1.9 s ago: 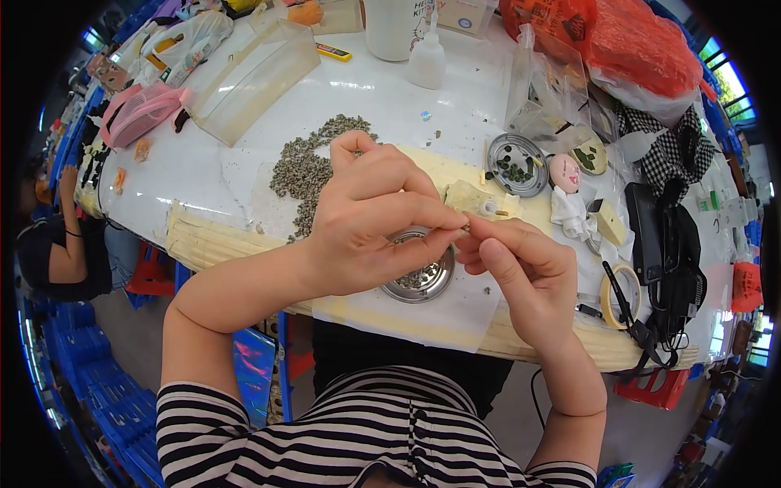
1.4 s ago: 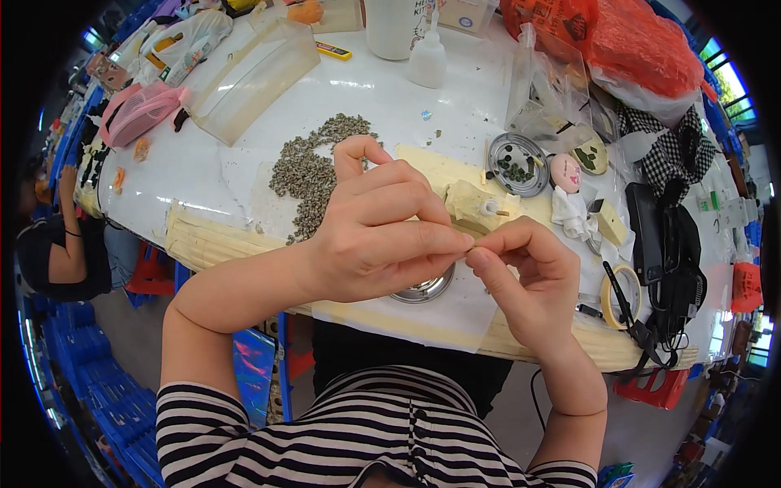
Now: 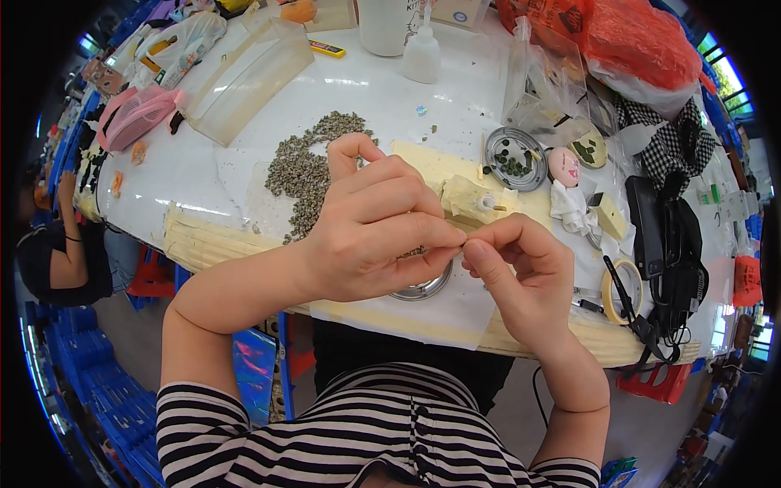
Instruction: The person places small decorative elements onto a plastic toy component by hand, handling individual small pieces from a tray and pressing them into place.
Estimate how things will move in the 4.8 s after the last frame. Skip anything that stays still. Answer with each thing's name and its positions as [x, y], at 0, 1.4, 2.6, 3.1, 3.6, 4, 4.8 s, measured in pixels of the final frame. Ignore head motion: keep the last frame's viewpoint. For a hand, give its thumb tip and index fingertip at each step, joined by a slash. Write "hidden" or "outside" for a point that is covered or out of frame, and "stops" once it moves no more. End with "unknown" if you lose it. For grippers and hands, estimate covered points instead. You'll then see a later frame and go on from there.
pale yellow rectangular block: [609, 216] [609, 216] [609, 216] [609, 216] [609, 216] [627, 200] [390, 85]
tiny metal ornament piece: [464, 244] [459, 230] [450, 225] [449, 222] [458, 226] [458, 221] [465, 241]
left hand: [437, 242]/[454, 238] [428, 233]/[444, 227] [432, 230]/[438, 225] [430, 229]/[433, 222] [431, 231]/[437, 226] [433, 227]/[438, 223] [453, 246]/[449, 243]
right hand: [467, 249]/[464, 236] [464, 250]/[468, 233] [459, 250]/[462, 227] [459, 250]/[464, 224] [613, 235]/[625, 210] [623, 210]/[628, 197] [404, 84]/[427, 81]

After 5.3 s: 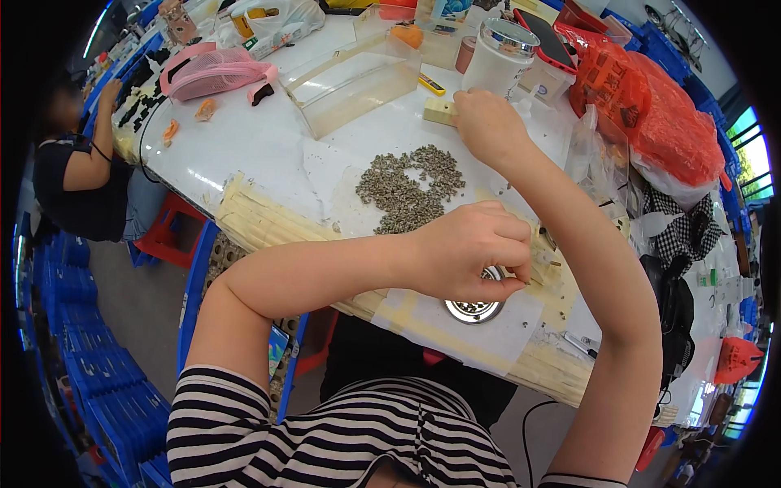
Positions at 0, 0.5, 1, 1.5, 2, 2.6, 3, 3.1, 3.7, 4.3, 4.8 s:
tiny metal ornament piece: [527, 283] [536, 278] [533, 314] [525, 304] [532, 313] [529, 310] [524, 279] [522, 280] [524, 285] [493, 283] hidden
left hand: [513, 283]/[514, 281] [517, 281]/[522, 274] [521, 314]/[526, 307] [513, 305]/[516, 298] [517, 315]/[524, 309] [513, 310]/[520, 306] [504, 280]/[513, 277] [503, 280]/[513, 277] [505, 285]/[515, 282] [484, 283]/[488, 280] [479, 277]/[481, 271]
right hand: [459, 114]/[465, 111] [540, 277]/[544, 276] [532, 315]/[531, 312] [525, 310]/[534, 305] [531, 310]/[520, 309] [529, 315]/[519, 310] [528, 307]/[531, 284] [525, 305]/[528, 283] [530, 307]/[526, 283] [531, 306]/[532, 283] [528, 308]/[526, 290]

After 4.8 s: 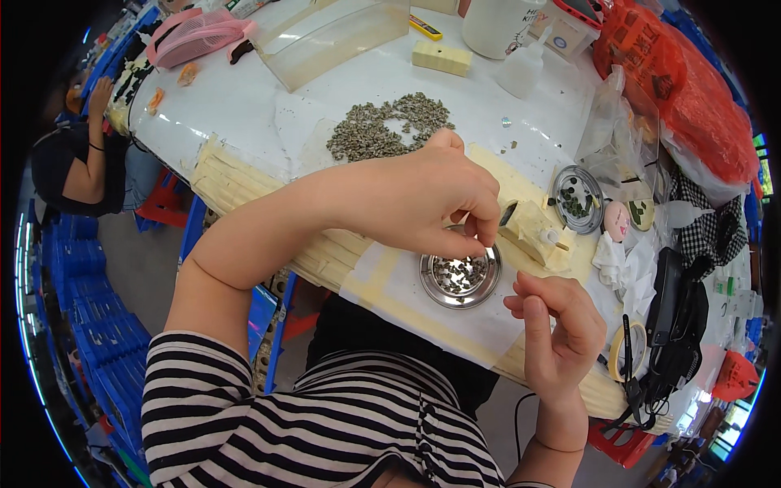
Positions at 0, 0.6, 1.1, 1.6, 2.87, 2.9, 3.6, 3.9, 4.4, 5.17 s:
tiny metal ornament piece: hidden hidden [516, 277] [520, 290] [524, 265] [524, 266] [526, 273] [524, 277] [526, 279] [526, 254]
left hand: [466, 252]/[469, 245] [416, 202]/[416, 189] [505, 275]/[525, 261] [495, 303]/[525, 280] [505, 264]/[521, 253] [505, 264]/[522, 253] [503, 272]/[526, 261] [504, 277]/[525, 266] [507, 278]/[524, 270] [503, 255]/[521, 246]
right hand: [523, 296]/[522, 275] [519, 297]/[517, 280] [508, 293]/[513, 280] [514, 291]/[506, 281] [526, 287]/[522, 264] [526, 287]/[522, 263] [529, 283]/[516, 261] [524, 286]/[519, 275] [528, 284]/[519, 277] [550, 254]/[568, 239]

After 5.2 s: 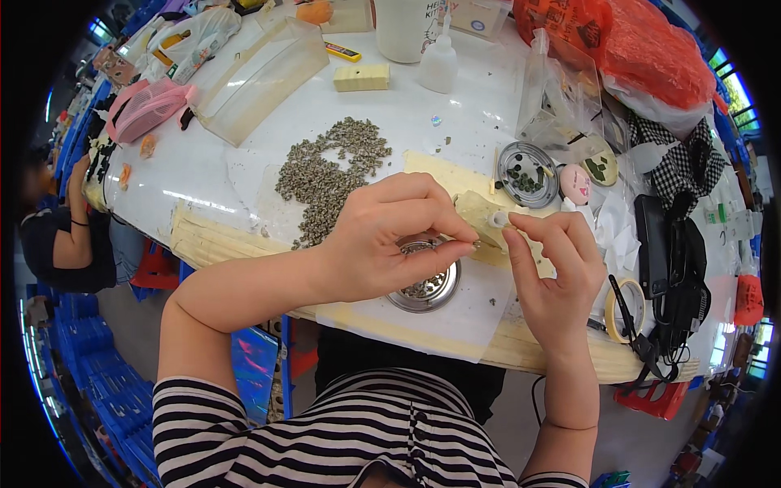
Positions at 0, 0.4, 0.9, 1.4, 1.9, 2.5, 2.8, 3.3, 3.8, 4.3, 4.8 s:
tiny metal ornament piece: [476, 244] [477, 245] [478, 248] [478, 249] [478, 248] [478, 247] [478, 253] [481, 270] [480, 264] [468, 255] [475, 252]
thin wooden applicator stick: [509, 224] [531, 250] [511, 252] [510, 253] [510, 253] [521, 224] [509, 222] stops
left hand: [455, 251]/[467, 238] [456, 253]/[467, 237] [457, 256]/[468, 241] [458, 254]/[468, 243] [458, 254]/[468, 243] [456, 254]/[469, 240] [455, 258]/[471, 244] [457, 271]/[476, 261] [453, 266]/[472, 255] [450, 257]/[463, 245] [454, 256]/[467, 242]
right hand: [507, 237]/[520, 217] [540, 252]/[550, 240] [526, 259]/[535, 246] [523, 258]/[534, 244] [523, 259]/[535, 245] [535, 234]/[546, 223] [518, 250]/[526, 231] [475, 275]/[479, 269] [481, 273]/[483, 263] [471, 277]/[472, 253] [480, 276]/[479, 241]

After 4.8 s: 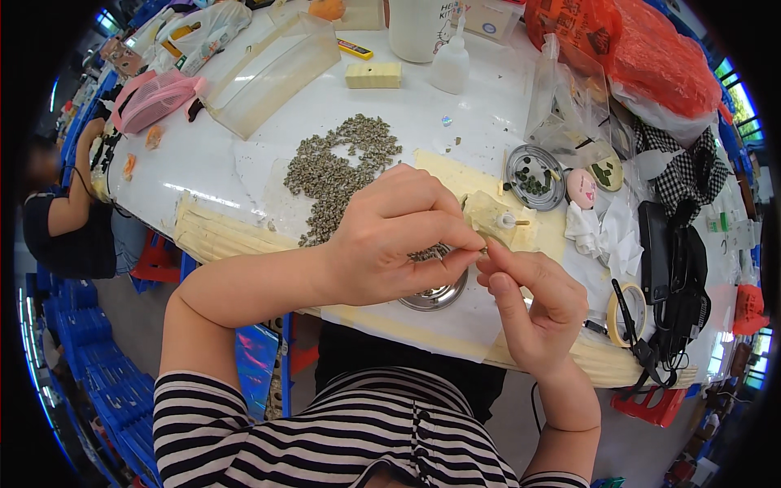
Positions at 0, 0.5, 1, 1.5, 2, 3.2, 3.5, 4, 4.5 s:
tiny metal ornament piece: [483, 251] [486, 277] [477, 265] [480, 254] [484, 271] [486, 269] [486, 268] [486, 269] [475, 250]
left hand: [462, 255]/[476, 241] [463, 275]/[484, 267] [459, 266]/[474, 255] [458, 259]/[471, 247] [459, 263]/[477, 259] [466, 275]/[481, 264] [467, 271]/[481, 259] [467, 272]/[480, 259] [459, 253]/[467, 244]
right hand: [487, 275]/[488, 241] [481, 283]/[479, 271] [474, 282]/[484, 267] [483, 275]/[490, 252] [476, 283]/[471, 259] [487, 272]/[488, 274] [487, 268]/[492, 271] [484, 272]/[483, 266] [483, 273]/[486, 251]

